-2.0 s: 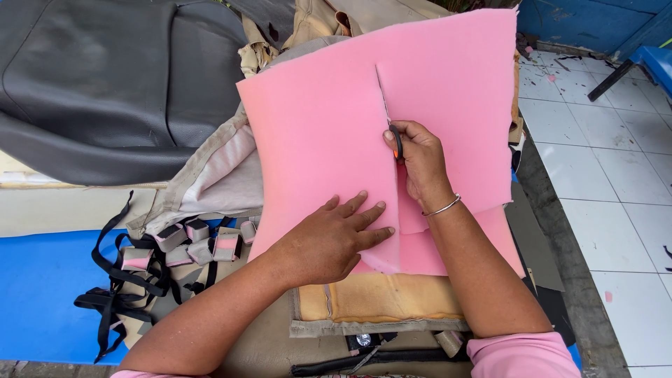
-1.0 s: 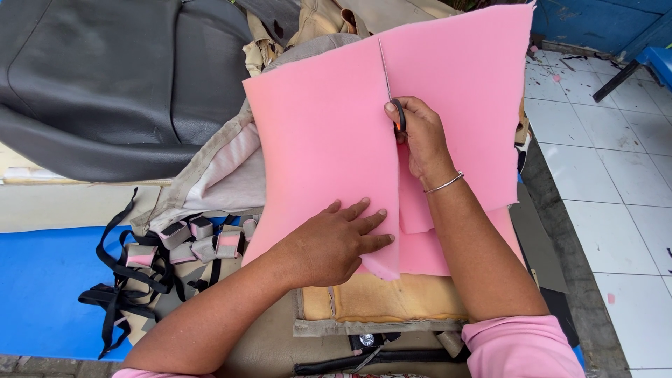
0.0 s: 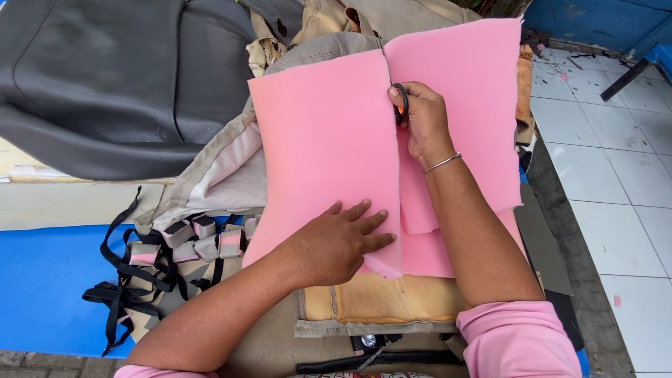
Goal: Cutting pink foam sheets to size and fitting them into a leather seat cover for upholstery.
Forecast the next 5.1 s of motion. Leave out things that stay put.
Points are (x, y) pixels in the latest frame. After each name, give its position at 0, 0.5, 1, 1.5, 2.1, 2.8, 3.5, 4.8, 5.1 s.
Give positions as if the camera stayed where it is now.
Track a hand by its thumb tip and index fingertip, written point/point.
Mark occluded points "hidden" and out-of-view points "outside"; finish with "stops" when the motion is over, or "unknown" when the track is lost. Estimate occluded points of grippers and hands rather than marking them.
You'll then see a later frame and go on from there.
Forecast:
orange and black scissors: (396, 88) (394, 75) (449, 91) (387, 294) (394, 296) (394, 296) hidden hidden hidden
pink foam sheet: (328, 160) (328, 159) (329, 136) (316, 121) (341, 131) (362, 134) (380, 202) (302, 168) (302, 168)
pink foam sheet: (464, 121) (464, 121) (464, 121) (464, 121) (464, 138) (452, 141) (504, 357) stops
pink foam sheet: (510, 228) (510, 228) (510, 228) (510, 228) (510, 228) (510, 228) (510, 228) outside (342, 247)
beige leather seat cover: (226, 168) (226, 168) (226, 168) (226, 168) (226, 168) (226, 168) (226, 168) (415, 86) (423, 79)
left hand: (357, 256)/(389, 240) (348, 254)/(386, 237) (296, 209)/(348, 168) (325, 167)/(368, 152) (350, 205)/(380, 186) (375, 212)/(404, 190) (365, 256)/(361, 185) (354, 58)/(339, 69) (313, 66)/(358, 50)
right hand: (388, 89)/(390, 92) (386, 78)/(389, 84) (443, 93)/(444, 90) (419, 298)/(392, 291) (501, 156)/(504, 146) (459, 158)/(456, 153) outside (667, 204)/outside (445, 275)/(409, 274)

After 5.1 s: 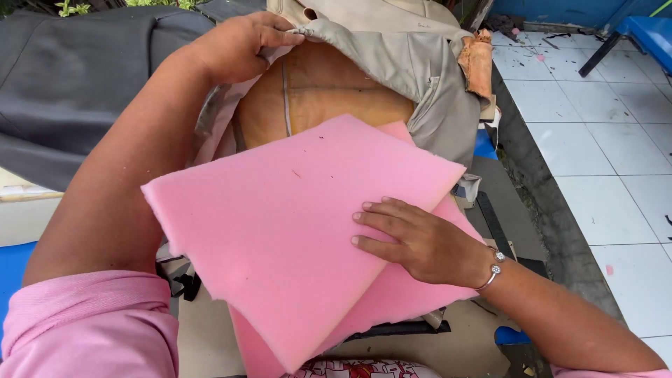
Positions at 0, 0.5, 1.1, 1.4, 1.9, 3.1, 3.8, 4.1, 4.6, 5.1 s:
pink foam sheet: (397, 131) (397, 131) (397, 131) (397, 131) (397, 131) (397, 131) (322, 188) (323, 189) (319, 148) (288, 148)
pink foam sheet: (304, 226) (320, 226) (320, 226) (318, 218) (320, 161) (324, 107) (353, 79) (358, 76) (372, 74) (357, 104)
beige leather seat cover: (368, 63) (360, 69) (363, 68) (357, 70) (366, 56) (339, 55) (348, 49) (352, 43) (356, 34) (340, 55)
left hand: (263, 61)/(303, 42) (279, 84)/(300, 66) (263, 82)/(283, 59) (267, 80)/(291, 55) (261, 56)/(293, 38) (280, 93)/(292, 90) (295, 90)/(288, 78) (287, 78)/(288, 66) (276, 75)/(294, 54) (285, 104)/(300, 84)
right hand: (392, 238)/(359, 240) (430, 138)/(416, 135) (484, 159)/(475, 148) (387, 237)/(338, 207) (400, 148)/(354, 146) (355, 103)/(345, 86) (359, 226)/(337, 191) (363, 226)/(338, 190) (362, 157)/(330, 149) (323, 149)/(296, 136)

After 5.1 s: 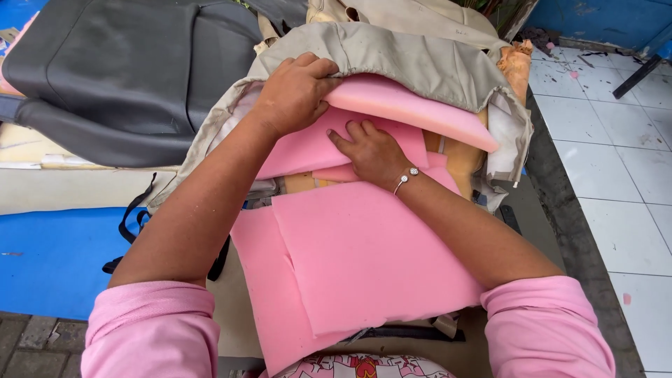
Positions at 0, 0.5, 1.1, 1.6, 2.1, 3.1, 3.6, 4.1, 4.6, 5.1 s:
pink foam sheet: (331, 142) (380, 150) stops
pink foam sheet: (373, 252) (382, 246) (478, 267) (431, 152) (446, 151) (517, 180) stops
pink foam sheet: (270, 294) (270, 294) (270, 294) (270, 294) (270, 294) (369, 288) (388, 288) (444, 301) (344, 221) (371, 119)
pink foam sheet: (399, 105) (381, 124) (415, 86) (445, 65) (427, 105) (393, 125) stops
beige leather seat cover: (383, 55) (376, 70) (409, 56) (453, 48) (415, 57) hidden hidden (424, 75) (418, 74) (420, 64)
left hand: (323, 98)/(341, 80) (329, 132)/(341, 100) (362, 73)/(373, 70) (359, 52)/(370, 48) (353, 92)/(376, 84) unknown
right hand: (355, 146)/(330, 131) (391, 280)/(366, 213) (512, 302)/(463, 282) (465, 179)/(440, 164) (439, 186)/(439, 154) (453, 305)/(418, 274) (503, 299)/(458, 266) outside/(573, 353) (420, 212)/(391, 207) (409, 138)/(394, 109)

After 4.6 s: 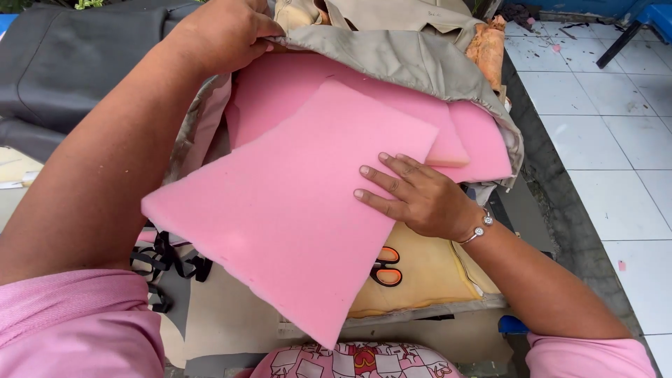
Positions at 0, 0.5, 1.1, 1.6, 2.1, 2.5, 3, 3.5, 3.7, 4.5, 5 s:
pink foam sheet: (304, 205) (332, 104) (359, 82) (364, 85) (382, 100) (390, 101) stops
pink foam sheet: (404, 103) (404, 103) (404, 103) (354, 135) (341, 146) (332, 138) (323, 161) (319, 126) (301, 153) (284, 197) (259, 128)
beige leather seat cover: (383, 58) (384, 48) (373, 37) (357, 55) stops
left hand: (268, 45)/(280, 34) (274, 24)/(273, 34) (274, 32)/(269, 30) (297, 150)/(338, 133) (258, 159)/(302, 139) (276, 164)/(237, 132) (266, 149)/(235, 123) (243, 144)/(216, 124) (230, 156)/(215, 141) (210, 139)/(236, 122) (153, 144)/(231, 119)
right hand: (389, 192)/(360, 190) (380, 122)/(362, 94) (390, 86)/(381, 73) (404, 98)/(363, 81) (416, 105)/(382, 82) (403, 179)/(419, 134) (402, 234)/(394, 170) (432, 134)/(421, 117) (365, 188)/(369, 170) (299, 257)/(280, 237) (334, 135)/(292, 105)

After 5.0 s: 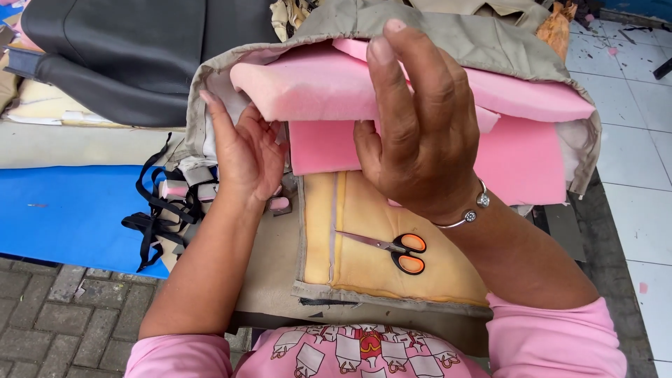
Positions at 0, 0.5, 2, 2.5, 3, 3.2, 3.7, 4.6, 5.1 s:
pink foam sheet: (514, 160) (514, 160) (514, 160) (514, 160) (514, 160) (514, 160) (501, 133) (663, 83) (488, 146)
pink foam sheet: (504, 92) (504, 92) (426, 220) (413, 224) (371, 231) (371, 223) stops
pink foam sheet: (326, 89) (312, 168) (286, 101) stops
beige leather seat cover: (388, 21) (388, 21) (388, 21) (511, 61) (503, 37) (507, 24) (498, 15) (458, 14) (474, 1)
left hand: (203, 97)/(279, 83) (270, 162)/(248, 119) (391, 66)/(436, 29) (399, 64)/(409, 54) (394, 47)/(396, 47) (395, 29)/(396, 24) (404, 16)/(401, 12) (401, 8)/(394, 14) outside
right hand: (399, 108)/(374, 66) (448, 193)/(442, 167) (475, 213)/(469, 171) (468, 218)/(457, 173) (436, 232)/(430, 185) (426, 225)/(418, 178) (497, 197)/(481, 168) outside (532, 158)/(527, 124)

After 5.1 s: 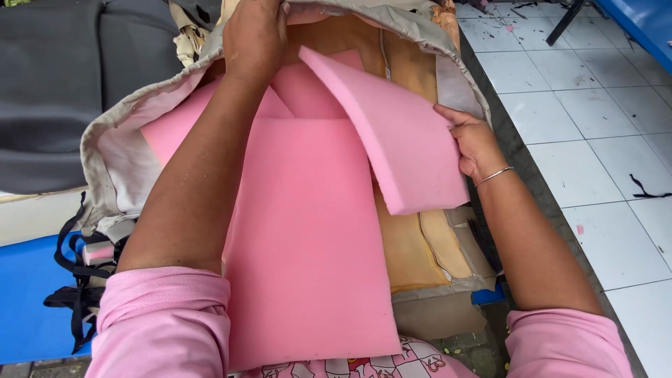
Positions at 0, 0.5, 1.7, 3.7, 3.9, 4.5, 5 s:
pink foam sheet: (404, 136) (402, 120) (369, 172) stops
pink foam sheet: (310, 239) (310, 239) (301, 231) (410, 132) (421, 117) (419, 143) (400, 144)
pink foam sheet: (184, 128) (184, 128) (184, 128) (184, 128) (184, 128) (184, 128) (261, 199)
beige leather seat cover: (341, 13) (339, 33) (301, 61) hidden (349, 22) (323, 64) (302, 73)
left hand: (281, 10)/(276, 11) (302, 45)/(303, 45) (204, 144)/(236, 142) unknown
right hand: (446, 138)/(435, 109) (464, 106)/(454, 86) (380, 218)/(381, 168) (453, 186)/(461, 166) (453, 173)/(461, 150) (483, 173)/(489, 162) (326, 297)/(295, 245)

